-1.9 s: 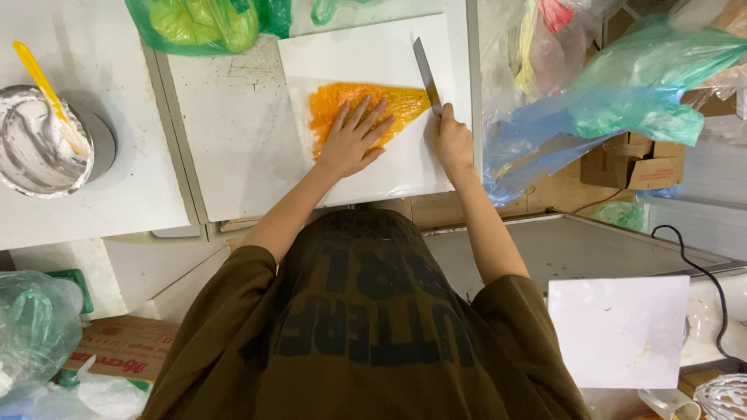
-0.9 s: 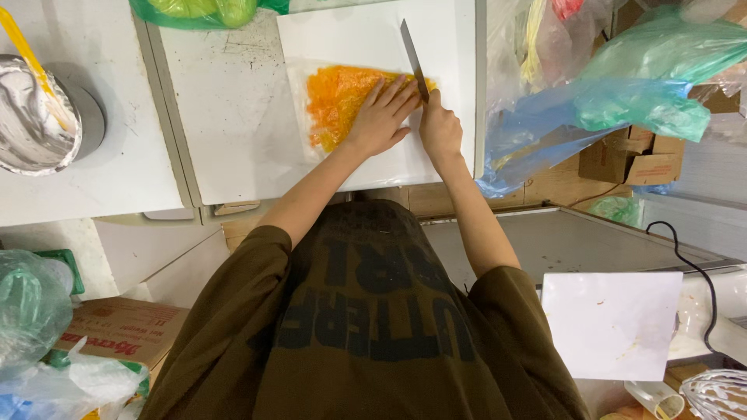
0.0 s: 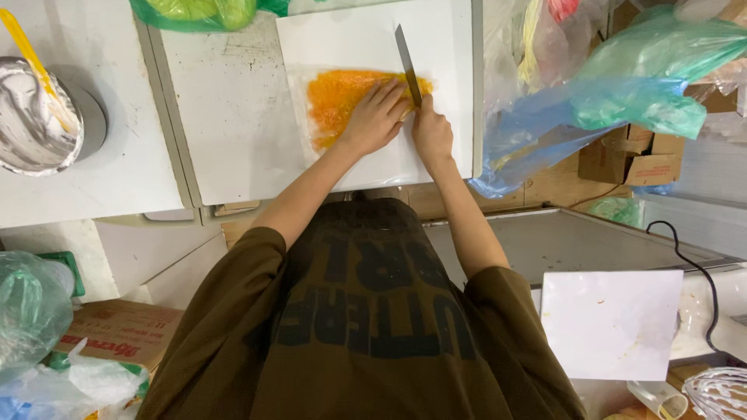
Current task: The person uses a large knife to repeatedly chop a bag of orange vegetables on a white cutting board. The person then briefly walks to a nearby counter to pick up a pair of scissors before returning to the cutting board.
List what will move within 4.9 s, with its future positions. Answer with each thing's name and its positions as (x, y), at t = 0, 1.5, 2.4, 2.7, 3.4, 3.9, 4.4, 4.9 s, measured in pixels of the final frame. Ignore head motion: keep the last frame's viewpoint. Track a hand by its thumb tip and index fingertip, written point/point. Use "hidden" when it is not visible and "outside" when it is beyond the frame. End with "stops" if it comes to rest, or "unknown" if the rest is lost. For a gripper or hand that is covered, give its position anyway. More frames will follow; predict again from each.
large black-handled knife: (412, 79) (390, 90) (377, 92) (365, 96) (363, 100) (361, 100) (351, 101) (354, 108)
left hand: (400, 126)/(404, 103) (388, 117)/(388, 90) (375, 120)/(375, 98) (362, 116)/(359, 89) (357, 119)/(360, 102) (358, 126)/(358, 109) (346, 131)/(347, 108) (314, 112)/(323, 92)
right hand: (419, 113)/(426, 106) (403, 123)/(410, 109) (395, 124)/(400, 115) (390, 130)/(394, 120) (387, 131)/(389, 122) (385, 134)/(389, 125) (378, 129)/(383, 119) (377, 133)/(380, 121)

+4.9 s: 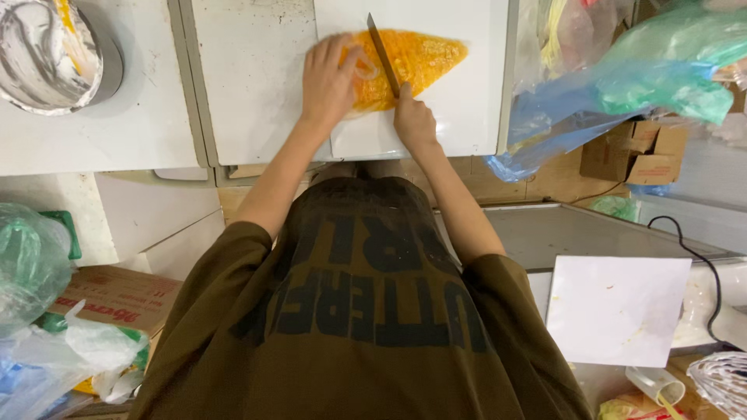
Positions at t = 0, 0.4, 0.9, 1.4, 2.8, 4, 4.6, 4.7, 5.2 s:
large black-handled knife: (389, 68) (386, 84) (458, 133) (437, 103) (413, 114) hidden hidden hidden hidden
clear bag of orange vegetables: (394, 65) (402, 71) (402, 83) (378, 57) (642, 392) (642, 392) (642, 392) hidden hidden
left hand: (344, 71)/(357, 49) (345, 65)/(358, 49) (365, 34)/(362, 37) (315, 33)/(317, 29) (476, 225)/(486, 223) (487, 256)/(501, 254) (395, 306)/(397, 299) (368, 329)/(367, 322) outside
right hand: (402, 104)/(405, 92) (396, 119)/(402, 98) (438, 143)/(447, 137) (407, 128)/(443, 98) (523, 247)/(533, 240) (527, 283)/(534, 277) (434, 307)/(428, 300) (423, 322)/(410, 320) outside

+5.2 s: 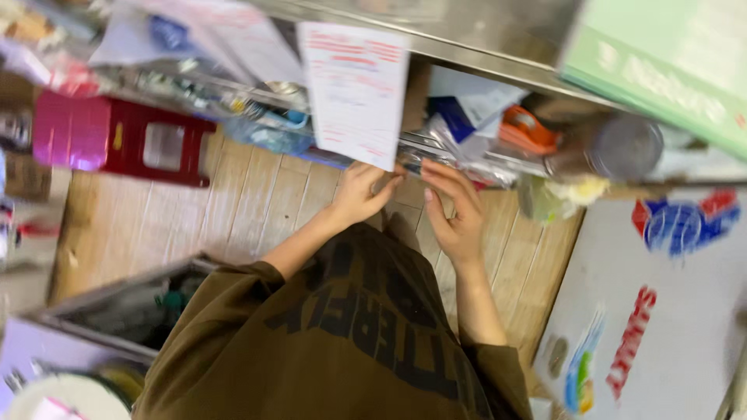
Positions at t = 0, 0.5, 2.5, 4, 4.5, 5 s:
metal scissors: hidden hidden hidden hidden (425, 319) (610, 406)
white paper receipt with red print: (239, 37) (239, 37) outside (524, 53) (294, 177) hidden
left hand: (397, 176)/(399, 165) (372, 136)/(368, 121) (415, 44)/(404, 30) (377, 51)/(369, 60) (426, 342)/(420, 341) outside/(583, 416)
right hand: (427, 190)/(424, 175) (373, 65)/outside (573, 9)/(561, 3) (525, 46)/(503, 40) (436, 329)/(427, 312) (591, 412)/(579, 385)

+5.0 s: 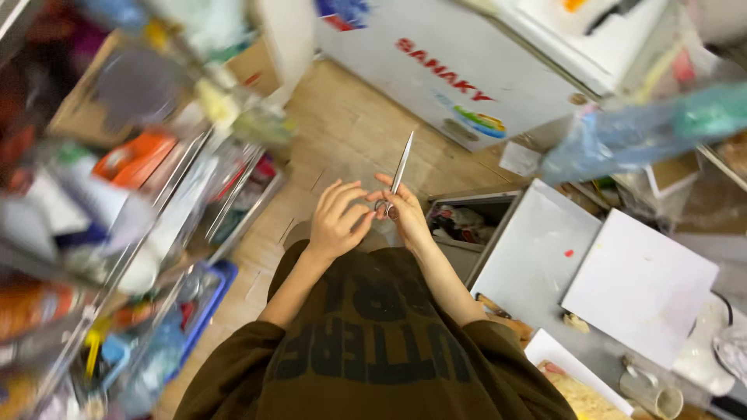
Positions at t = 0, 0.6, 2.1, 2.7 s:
clear bag of orange vegetables: (574, 5) (574, 5) outside outside
metal scissors: (398, 177) (525, 8) outside outside
left hand: (371, 213)/(365, 209) outside outside outside
right hand: (387, 191)/(378, 176) (516, 12)/(509, 3) outside outside

